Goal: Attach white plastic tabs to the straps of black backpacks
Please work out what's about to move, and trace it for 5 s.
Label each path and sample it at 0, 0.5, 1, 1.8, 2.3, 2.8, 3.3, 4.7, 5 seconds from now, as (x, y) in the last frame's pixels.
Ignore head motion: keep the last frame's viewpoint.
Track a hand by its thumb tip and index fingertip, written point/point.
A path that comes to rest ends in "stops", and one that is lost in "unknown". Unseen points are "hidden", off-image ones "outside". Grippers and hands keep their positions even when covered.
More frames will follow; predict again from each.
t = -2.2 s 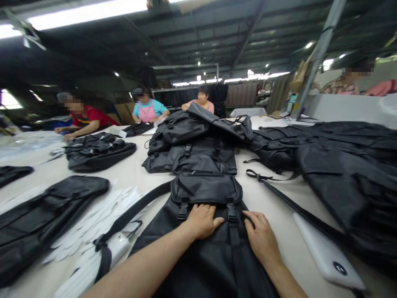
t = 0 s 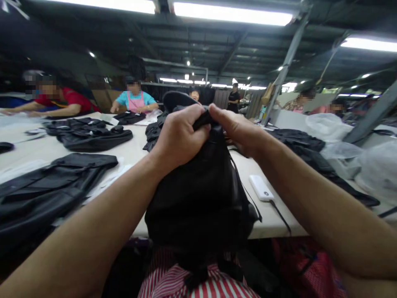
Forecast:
black backpack: (198, 182) (192, 183) (195, 201) (197, 214) (197, 204) (193, 207) (187, 211) (192, 205) (190, 204)
left hand: (210, 127)/(211, 124) (258, 137)/(257, 139) (81, 123)/(106, 117) (160, 191)/(157, 188) (166, 173)/(161, 166) (143, 201)/(147, 199) (146, 212)/(158, 205) (174, 169)/(180, 175) (170, 172)/(175, 173)
right hand: (210, 112)/(207, 124) (225, 114)/(232, 121) unknown

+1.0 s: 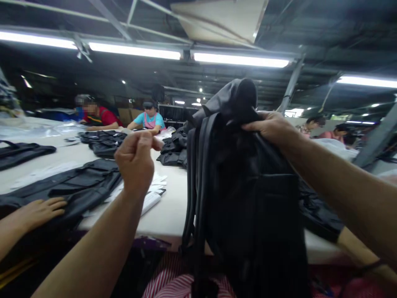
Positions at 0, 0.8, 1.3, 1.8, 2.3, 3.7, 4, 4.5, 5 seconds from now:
black backpack: (203, 201) (202, 220) (203, 211) (199, 214) (195, 211) (200, 206) (198, 205) (201, 197) (200, 197)
left hand: (153, 135)/(163, 133) (171, 195)/(168, 193) (178, 180)/(174, 174) (158, 201)/(161, 200) (162, 208)/(170, 205) (187, 174)/(192, 180) (184, 177)/(187, 178) (171, 188)/(178, 185) (172, 187)/(179, 185)

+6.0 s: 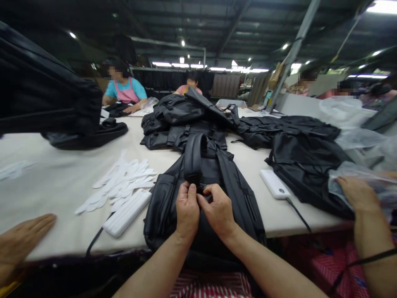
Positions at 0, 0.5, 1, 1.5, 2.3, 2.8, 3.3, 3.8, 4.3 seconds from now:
left hand: (194, 186)/(196, 183) (196, 184)/(198, 182) (202, 177)/(202, 182) (200, 178)/(199, 187) (194, 181)/(192, 190) (186, 175)/(186, 183) (194, 190)/(190, 196) (187, 178)/(190, 181) (180, 165)/(182, 171)
right hand: (201, 195)/(204, 194) (201, 193)/(202, 186) (207, 191)/(207, 183) (205, 191)/(206, 187) (197, 193)/(199, 198) (194, 198)/(195, 202) (193, 197)/(191, 203) (187, 200)/(189, 207) (178, 204)/(185, 215)

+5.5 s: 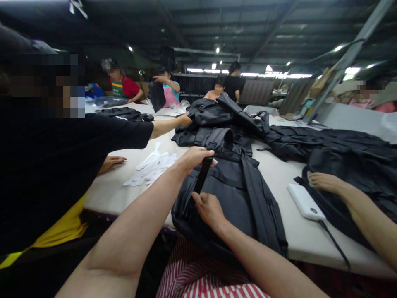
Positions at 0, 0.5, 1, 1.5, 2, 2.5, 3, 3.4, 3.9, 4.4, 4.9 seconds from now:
black backpack: (226, 203) (228, 202) (226, 205) (224, 206) (213, 205) (216, 199) (222, 200) (235, 210) (246, 215) stops
left hand: (216, 153)/(213, 159) (202, 166)/(211, 174) (191, 196)/(200, 188) (202, 189)/(206, 192) (196, 189)/(196, 195) (195, 186)/(195, 191) (198, 195)/(199, 189) (282, 277)/(279, 251) (294, 211)/(293, 207) (271, 189)/(275, 190) (253, 192)/(260, 191)

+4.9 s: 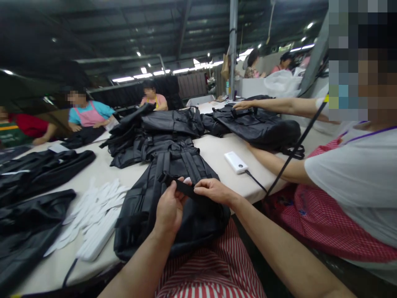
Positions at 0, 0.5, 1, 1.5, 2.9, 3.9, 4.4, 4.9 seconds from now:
black backpack: (172, 204) (167, 206) (164, 204) (168, 209) (156, 209) (162, 209) (164, 207) (171, 209)
left hand: (175, 183)/(183, 178) (154, 180)/(169, 173) (168, 178)/(172, 176) unknown
right hand: (196, 191)/(195, 194) (196, 197)/(202, 203) (203, 209)/(207, 217) (197, 212)/(196, 199) (147, 162)/(147, 168) (150, 188)/(148, 186) (155, 187)/(156, 188) (166, 196)/(157, 194)

